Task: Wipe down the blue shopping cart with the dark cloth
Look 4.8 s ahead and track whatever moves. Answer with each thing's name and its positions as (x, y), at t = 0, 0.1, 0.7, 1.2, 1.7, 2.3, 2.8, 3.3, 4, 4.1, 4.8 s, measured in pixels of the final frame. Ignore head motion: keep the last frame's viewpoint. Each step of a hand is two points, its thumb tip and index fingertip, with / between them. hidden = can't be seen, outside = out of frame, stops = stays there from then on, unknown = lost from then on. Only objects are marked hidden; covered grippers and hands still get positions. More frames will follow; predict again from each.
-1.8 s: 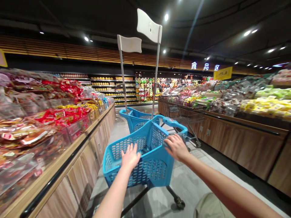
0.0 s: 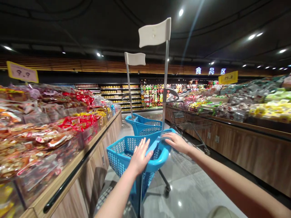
blue shopping cart with flag: (139, 160) (139, 159) (140, 155) (143, 161) (145, 157) (146, 155) (141, 157) (140, 158) stops
dark cloth: (164, 139) (159, 145) (166, 130) (170, 137) (165, 140) (178, 130) (158, 143) (158, 145) (154, 156) (163, 152) (151, 134)
left hand: (151, 151)/(149, 140) (147, 150)/(145, 139) (143, 154)/(142, 145) (162, 150)/(152, 138) (141, 141)/(136, 136) (137, 143)/(134, 135) (127, 145)/(127, 135) (118, 142)/(120, 133) (133, 144)/(130, 132) (132, 144)/(130, 133) (130, 143)/(129, 133)
right hand: (164, 142)/(160, 140) (161, 151)/(155, 146) (163, 130)/(163, 130) (167, 133)/(166, 134) (166, 143)/(162, 137) (180, 127)/(176, 123) (156, 146)/(155, 138) (154, 145)/(158, 146) (159, 165)/(156, 159) (166, 158)/(164, 153) (152, 133)/(156, 124)

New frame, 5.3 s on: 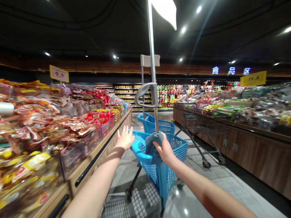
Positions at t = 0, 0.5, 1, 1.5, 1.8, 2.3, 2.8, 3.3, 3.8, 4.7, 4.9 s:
blue shopping cart with flag: (160, 160) (168, 164) (178, 166) (175, 165) (176, 163) (170, 162) (170, 161) (170, 159) (168, 160) (149, 154) (149, 154)
dark cloth: (154, 144) (159, 136) (159, 155) (192, 163) (159, 153) (194, 164) (183, 161) (162, 156) (202, 166) (162, 174) (166, 170)
left hand: (135, 137)/(133, 129) (141, 138)/(139, 130) (150, 137)/(143, 126) (151, 139)/(148, 130) (149, 139)/(146, 131) (146, 138)/(143, 130) (147, 138)/(144, 130) (145, 137)/(142, 129) (145, 138)/(143, 128) (155, 153)/(152, 144) (151, 154)/(149, 144)
right hand: (155, 143)/(158, 133) (155, 142)/(155, 130) (160, 160)/(159, 150) (187, 164)/(189, 156) (156, 156)/(158, 148) (194, 167)/(192, 159) (181, 162)/(181, 156) (163, 160)/(163, 151) (202, 168)/(200, 160) (165, 184)/(161, 169) (170, 178)/(165, 166)

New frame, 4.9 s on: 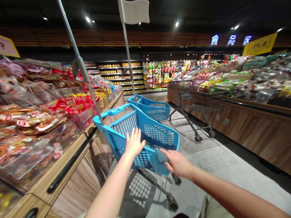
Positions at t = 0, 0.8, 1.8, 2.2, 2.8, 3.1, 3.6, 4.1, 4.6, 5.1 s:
blue shopping cart with flag: (142, 140) (158, 144) (156, 146) (158, 144) (155, 143) (154, 146) (149, 145) (152, 146) (158, 146) (157, 147)
dark cloth: (161, 156) (197, 146) (160, 173) (200, 156) (173, 169) (173, 153) (162, 145) (166, 138) (189, 123) (173, 136)
left hand: (144, 140)/(142, 130) (142, 141)/(142, 127) (142, 148)/(136, 135) (146, 146)/(141, 135) (152, 159)/(150, 142) (151, 166)/(149, 145) (130, 155)/(132, 140) (136, 153)/(130, 141) (137, 151)/(132, 138) (136, 150)/(132, 139)
right hand: (167, 163)/(161, 151) (204, 143)/(197, 136) (171, 181)/(161, 171) (207, 156)/(206, 146) (176, 176)/(171, 166) (174, 149)/(167, 146) (161, 149)/(160, 144) (168, 141)/(166, 136) (188, 127)/(186, 122) (172, 143)/(169, 131)

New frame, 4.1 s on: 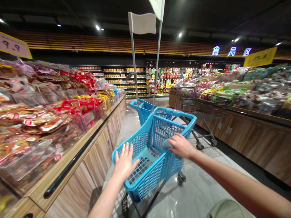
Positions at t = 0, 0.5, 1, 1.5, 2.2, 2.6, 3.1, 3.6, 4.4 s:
blue shopping cart with flag: (154, 153) (159, 153) (158, 154) (160, 154) (161, 153) stops
dark cloth: (168, 145) (191, 130) (175, 144) (155, 162) (164, 155) (159, 159) (177, 146) (143, 176) (179, 143)
left hand: (136, 159)/(131, 146) (138, 157)/(133, 143) (136, 156)/(133, 144) (137, 155)/(134, 144) (139, 151)/(136, 142) (138, 152)/(135, 143) (140, 149)/(137, 141) (138, 151)/(135, 142) (141, 149)/(137, 141)
right hand: (169, 148)/(168, 143) (191, 134)/(189, 129) (174, 151)/(171, 138) (153, 169)/(153, 158) (164, 159)/(164, 151) (162, 163)/(158, 154) (173, 145)/(174, 144) (141, 186)/(142, 172) (175, 143)/(175, 141)

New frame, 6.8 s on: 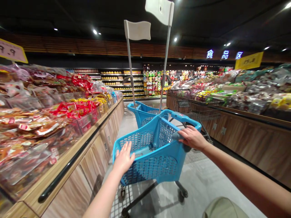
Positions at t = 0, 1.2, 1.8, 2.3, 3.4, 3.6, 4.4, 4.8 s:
blue shopping cart with flag: (154, 154) (153, 154) (153, 153) (154, 153) (161, 154) (160, 154) (163, 150) (164, 153)
dark cloth: (179, 138) (170, 144) (161, 146) (143, 158) (154, 160) (157, 162) (166, 180) (182, 150)
left hand: (132, 153)/(130, 143) (133, 155)/(132, 144) (135, 155)/(131, 144) (127, 153)/(124, 145) (142, 161)/(135, 151) (149, 169)/(142, 156) (140, 153)/(137, 142) (146, 168)/(143, 150)
right hand: (179, 140)/(178, 134) (166, 146)/(166, 139) (159, 149)/(160, 141) (141, 161)/(145, 152) (154, 167)/(154, 157) (158, 167)/(157, 157) (167, 185)/(162, 174) (181, 149)/(178, 145)

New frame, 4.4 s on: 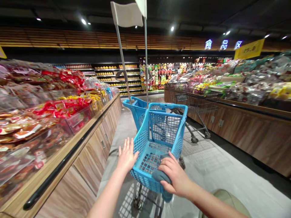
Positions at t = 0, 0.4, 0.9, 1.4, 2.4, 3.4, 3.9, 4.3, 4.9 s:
blue shopping cart with flag: (159, 147) (160, 149) (159, 157) (150, 154) (157, 146) (159, 149) (160, 151) (156, 149) (155, 150)
dark cloth: (162, 178) (178, 145) (172, 138) (163, 137) (191, 159) (155, 145) (186, 146) (154, 144) (174, 145)
left hand: (136, 151)/(132, 139) (141, 166)/(139, 147) (157, 177)/(156, 158) (141, 170)/(142, 156) (140, 139)/(138, 128) (140, 142)/(139, 141) (144, 145)/(143, 142) (140, 144)/(140, 141) (140, 143)/(140, 141)
right hand: (162, 184)/(158, 172) (178, 144)/(174, 141) (175, 138)/(172, 135) (166, 139)/(162, 136) (194, 157)/(191, 152) (157, 148)/(158, 142) (186, 148)/(186, 143) (158, 148)/(157, 141) (175, 147)/(175, 143)

